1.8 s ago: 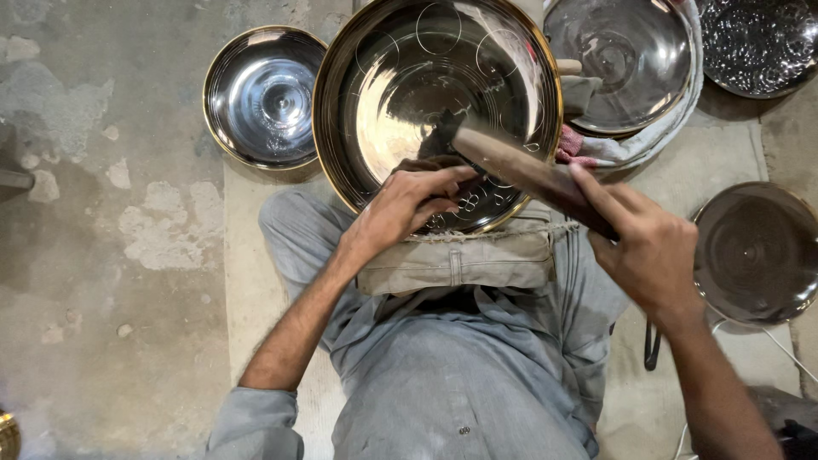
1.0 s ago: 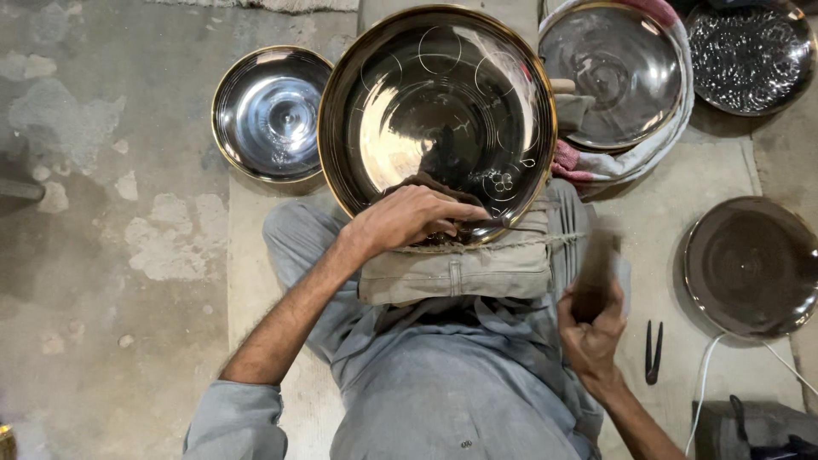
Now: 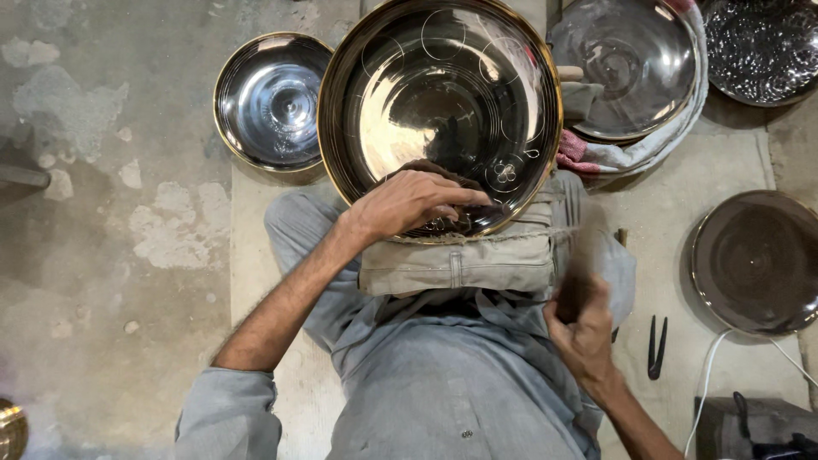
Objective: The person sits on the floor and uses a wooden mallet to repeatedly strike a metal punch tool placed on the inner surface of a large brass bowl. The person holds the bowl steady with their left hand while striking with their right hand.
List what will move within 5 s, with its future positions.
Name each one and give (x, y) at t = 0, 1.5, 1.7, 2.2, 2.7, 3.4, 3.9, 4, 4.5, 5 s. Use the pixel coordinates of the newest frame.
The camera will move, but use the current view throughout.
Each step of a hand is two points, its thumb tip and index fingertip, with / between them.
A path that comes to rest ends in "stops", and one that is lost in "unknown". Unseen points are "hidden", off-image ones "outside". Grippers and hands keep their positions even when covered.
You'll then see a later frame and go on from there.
wooden mallet: (578, 271) (594, 184) (567, 189) (561, 145) (572, 139) (531, 109) (574, 119) (565, 166) (576, 218) (574, 240)
dark metal punch: (481, 210) (462, 177) (454, 172) (425, 172) (428, 174) (427, 166) (449, 161) (453, 170) (473, 181) (482, 197)
left hand: (457, 221)/(491, 196) (447, 206)/(459, 164) (447, 204)/(453, 164) (441, 188)/(419, 149) (441, 190)/(429, 152) (445, 183)/(424, 142) (453, 192)/(446, 145) (454, 196)/(455, 148) (460, 205)/(486, 159) (461, 211)/(500, 185)
right hand: (551, 297)/(579, 265) (594, 221)/(602, 160) (595, 231)/(582, 173) (581, 169)/(575, 123) (565, 171)/(539, 117) (557, 143)/(532, 91) (583, 173)/(573, 116) (587, 190)/(568, 142) (591, 257)/(590, 195) (577, 269)/(596, 217)

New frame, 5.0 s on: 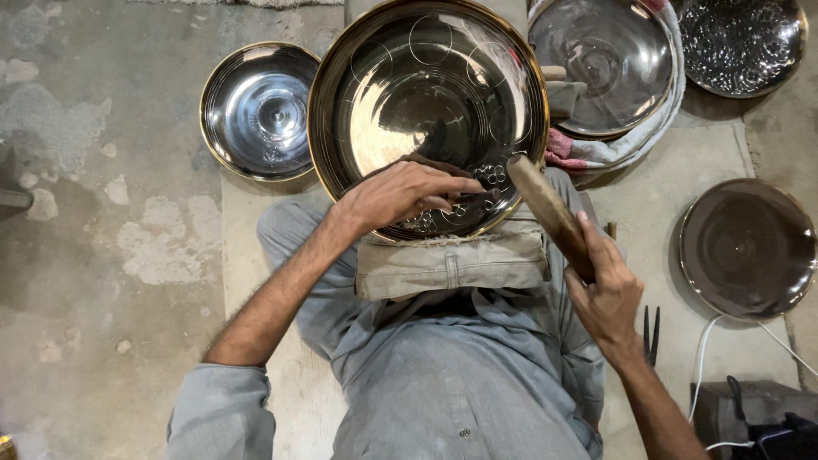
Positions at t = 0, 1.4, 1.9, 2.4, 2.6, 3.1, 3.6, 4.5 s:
wooden mallet: (566, 235) (584, 193) (584, 164) (547, 148) (536, 123) (538, 122) (549, 141) (562, 191)
dark metal punch: (476, 197) (455, 174) (445, 168) (415, 161) (414, 158) (421, 162) (429, 164) (459, 175)
left hand: (455, 212)/(492, 184) (441, 199)/(454, 157) (438, 197)/(442, 152) (437, 171)/(420, 129) (439, 175)/(415, 124) (440, 177)/(424, 132) (443, 183)/(431, 138) (452, 197)/(465, 153)
right hand: (571, 264)/(587, 212) (570, 210)/(582, 154) (566, 198)/(573, 135) (573, 175)/(556, 123) (550, 154)/(534, 99) (544, 147)/(511, 85) (567, 166)/(542, 110) (577, 213)/(588, 160)

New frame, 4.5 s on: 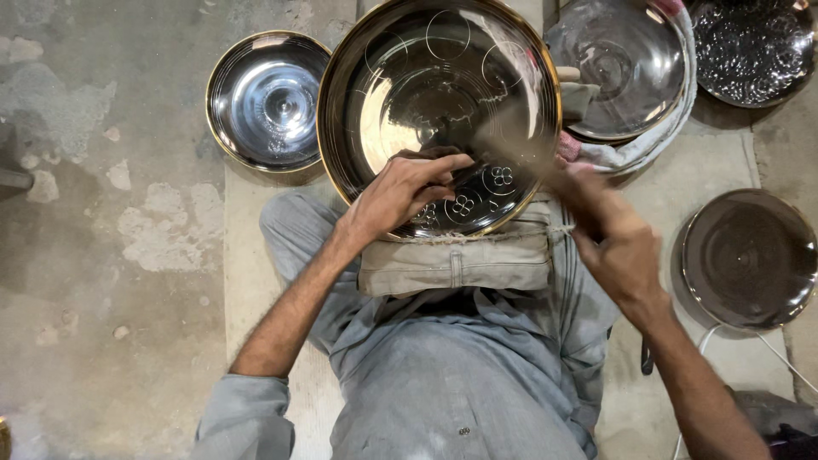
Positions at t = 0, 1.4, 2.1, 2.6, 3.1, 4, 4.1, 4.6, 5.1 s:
wooden mallet: (569, 194) (559, 212) (556, 173) (552, 141) (571, 150) (582, 193) (557, 190) (575, 119) (534, 109)
dark metal punch: (465, 174) (472, 189) (452, 168) (438, 161) (447, 151) (469, 172) (463, 171) (440, 148) (424, 150)
left hand: (458, 195)/(473, 152) (451, 198)/(486, 172) (448, 191)/(458, 149) (437, 187)/(434, 146) (446, 173)/(453, 129) (450, 195)/(480, 156) (451, 188)/(481, 147) (438, 174)/(435, 128) (431, 176)/(416, 134)
right hand: (582, 217)/(596, 164) (574, 228)/(584, 187) (586, 195)/(576, 145) (587, 178)/(578, 116) (596, 201)/(592, 131) (581, 220)/(590, 172) (580, 218)/(583, 168) (576, 168)/(592, 106) (565, 145)/(548, 85)

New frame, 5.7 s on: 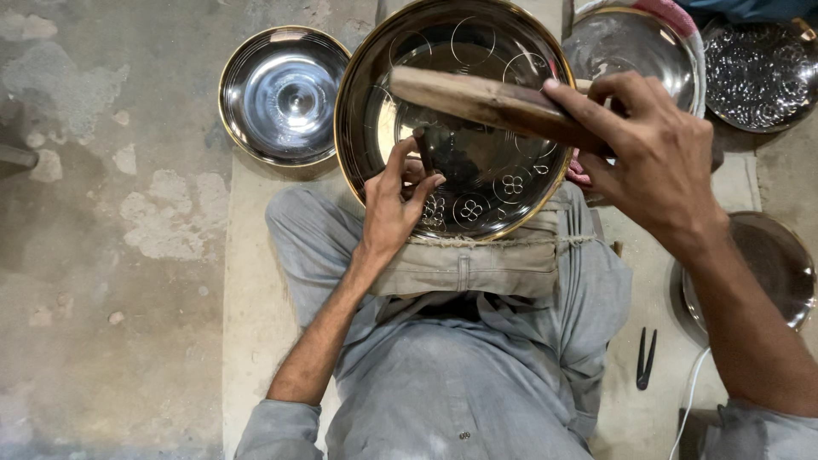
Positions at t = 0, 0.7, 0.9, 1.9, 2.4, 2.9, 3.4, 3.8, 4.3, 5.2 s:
wooden mallet: (543, 119) (544, 107) (549, 117) (570, 184) (568, 186) (568, 164) (564, 129) (562, 132) (566, 188) (572, 162)
dark metal punch: (426, 153) (443, 152) (448, 148) (480, 172) (471, 168) (446, 154) (443, 154) (459, 155) (478, 173) (419, 152)
left hand: (450, 170)/(427, 123) (453, 174)/(444, 126) (452, 177)/(451, 128) (468, 194)/(493, 151) (463, 187)/(482, 143) (465, 175)/(452, 116) (460, 175)/(443, 120) (462, 179)/(464, 130) (473, 193)/(498, 148) (439, 168)/(419, 124)
right hand: (575, 149)/(557, 91) (567, 153)/(558, 85) (583, 158)/(570, 99) (586, 225)/(594, 168) (591, 220)/(601, 170) (586, 201)/(585, 146) (579, 156)/(564, 102) (584, 167)/(580, 108) (582, 211)/(590, 169) (589, 200)/(593, 146)

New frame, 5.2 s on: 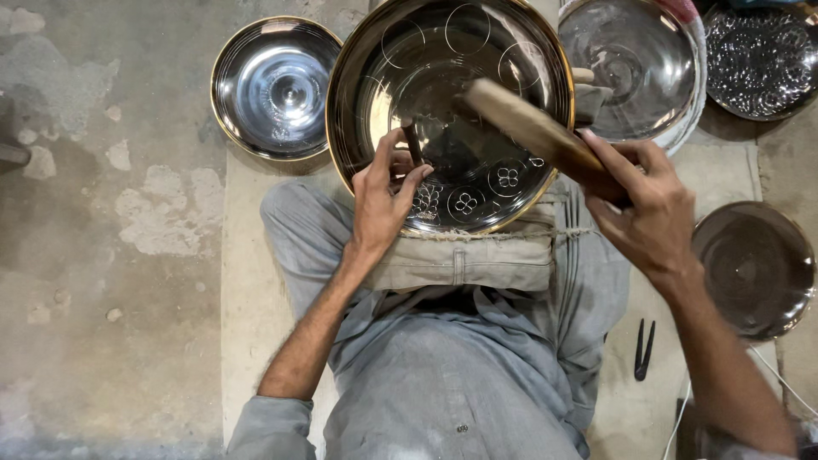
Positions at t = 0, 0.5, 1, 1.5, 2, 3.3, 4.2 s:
wooden mallet: (569, 153) (556, 112) (548, 140) (574, 198) (587, 179) (600, 297) (652, 257)
dark metal punch: (413, 144) (413, 147) (440, 145) (471, 174) (457, 157) (417, 172) (422, 158)
left hand: (433, 161)/(412, 116) (435, 161)/(413, 117) (445, 167)/(451, 121) (451, 192)/(487, 162) (444, 181)/(463, 138) (425, 192)/(416, 154) (429, 188)/(414, 136)
right hand: (587, 192)/(590, 137) (557, 130)/(526, 86) (582, 169)/(571, 119) (584, 215)/(598, 174) (579, 204)/(588, 157) (578, 288)/(590, 259) (608, 269)/(654, 230)

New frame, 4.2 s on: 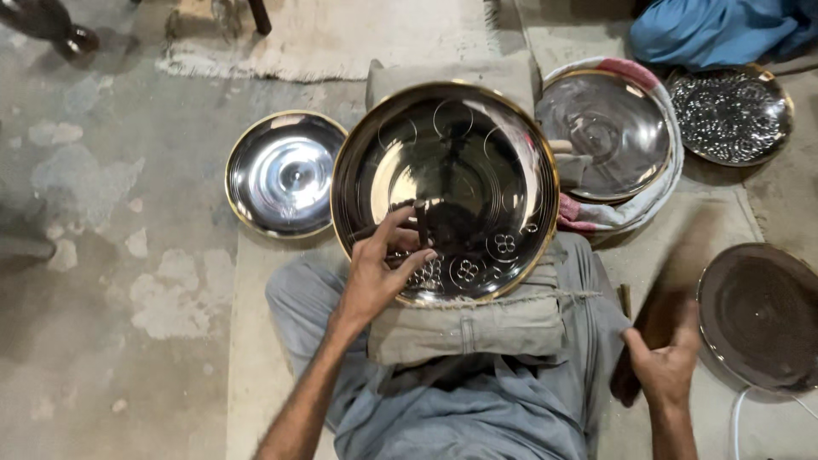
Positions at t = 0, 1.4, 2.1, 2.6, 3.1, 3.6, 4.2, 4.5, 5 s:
wooden mallet: (665, 307) (625, 220) (589, 212) (609, 214) (618, 203) (617, 210) (655, 277) (658, 268) (631, 245)
dark metal punch: (423, 226) (477, 211) (480, 220) (488, 218) (486, 219) (487, 221) (475, 212) (487, 227) (493, 237)
left hand: (432, 254)/(414, 207) (466, 241)/(475, 197) (472, 245)/(485, 202) (477, 245)/(490, 203) (475, 247)/(486, 205) (474, 249)/(488, 207) (465, 238)/(476, 197) (469, 251)/(492, 210) (469, 255)/(500, 227)
right hand: (622, 322)/(661, 279) (582, 275)/(599, 255) (604, 240)/(606, 190) (610, 242)/(619, 187) (608, 240)/(620, 187) (607, 252)/(616, 199) (592, 298)/(611, 282) (592, 301)/(602, 293) (603, 275)/(627, 237)

